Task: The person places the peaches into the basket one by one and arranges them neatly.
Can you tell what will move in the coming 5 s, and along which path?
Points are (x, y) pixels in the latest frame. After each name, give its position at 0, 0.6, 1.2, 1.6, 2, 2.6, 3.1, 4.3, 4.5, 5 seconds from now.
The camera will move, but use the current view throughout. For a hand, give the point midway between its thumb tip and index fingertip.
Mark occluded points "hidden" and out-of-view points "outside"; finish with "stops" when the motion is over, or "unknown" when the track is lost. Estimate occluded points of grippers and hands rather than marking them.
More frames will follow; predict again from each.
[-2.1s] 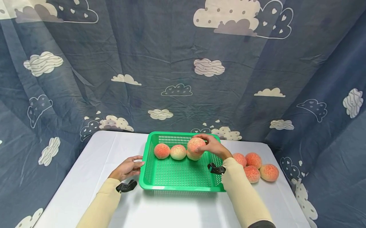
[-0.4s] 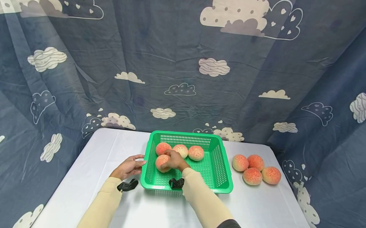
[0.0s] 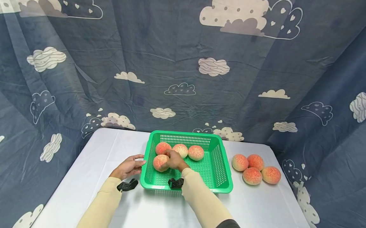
right hand: (167, 160) (169, 160) (175, 157) (186, 154) (202, 150) (233, 150) (251, 158) (252, 173) (252, 174) (252, 171)

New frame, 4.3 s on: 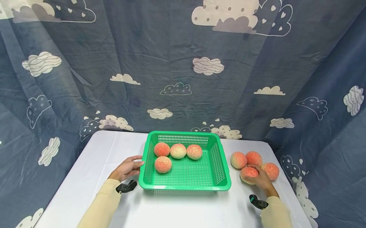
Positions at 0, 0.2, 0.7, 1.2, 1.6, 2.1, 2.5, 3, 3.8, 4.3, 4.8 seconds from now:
pink and yellow peach: (249, 175) (249, 175) (250, 174) (246, 166) (235, 158) (217, 151) (203, 150) (190, 154) (182, 162) (180, 164) (178, 165)
right hand: (250, 170) (250, 171) (250, 168) (246, 160) (235, 152) (217, 146) (204, 146) (191, 150) (182, 159) stops

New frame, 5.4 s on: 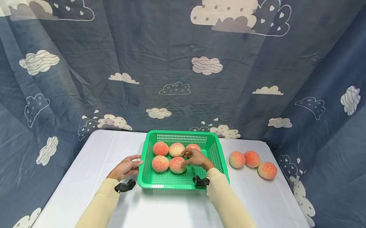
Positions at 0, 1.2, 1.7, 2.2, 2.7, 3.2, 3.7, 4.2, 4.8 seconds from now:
right hand: (186, 159) (231, 144) (251, 145) (267, 152) (269, 162) (270, 166) (272, 168) (272, 170) (262, 167)

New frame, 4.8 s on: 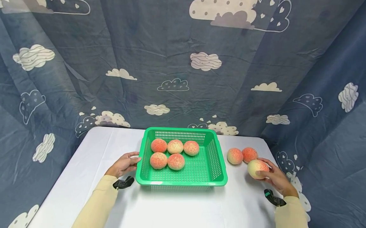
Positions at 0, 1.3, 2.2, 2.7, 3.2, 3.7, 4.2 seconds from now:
pink and yellow peach: (259, 169) (223, 152) (197, 153) (194, 159) (193, 162) stops
right hand: (260, 164) (226, 148) (199, 151) (196, 157) (196, 159) (196, 158) (201, 154)

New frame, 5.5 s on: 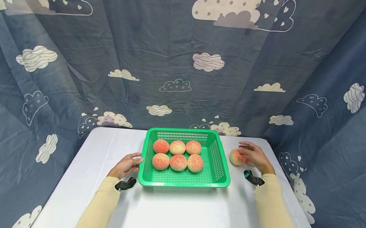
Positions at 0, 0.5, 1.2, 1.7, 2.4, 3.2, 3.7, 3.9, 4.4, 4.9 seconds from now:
pink and yellow peach: (237, 157) (237, 157) (233, 158) (233, 158) (239, 151) (230, 151) (210, 155) (202, 158) (185, 162) (173, 170)
right hand: (243, 145) (243, 150) (235, 155) (234, 155) (240, 147) (232, 149) (212, 153) (204, 155) (187, 160) (176, 167)

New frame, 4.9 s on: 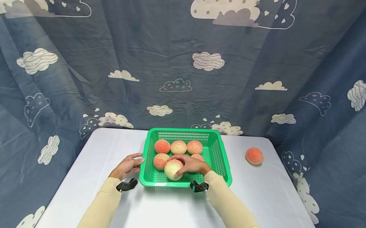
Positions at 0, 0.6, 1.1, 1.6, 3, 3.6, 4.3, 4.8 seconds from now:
right hand: (177, 168) (174, 172) (176, 171) (183, 162) (240, 143) (255, 144) (256, 153) (255, 153)

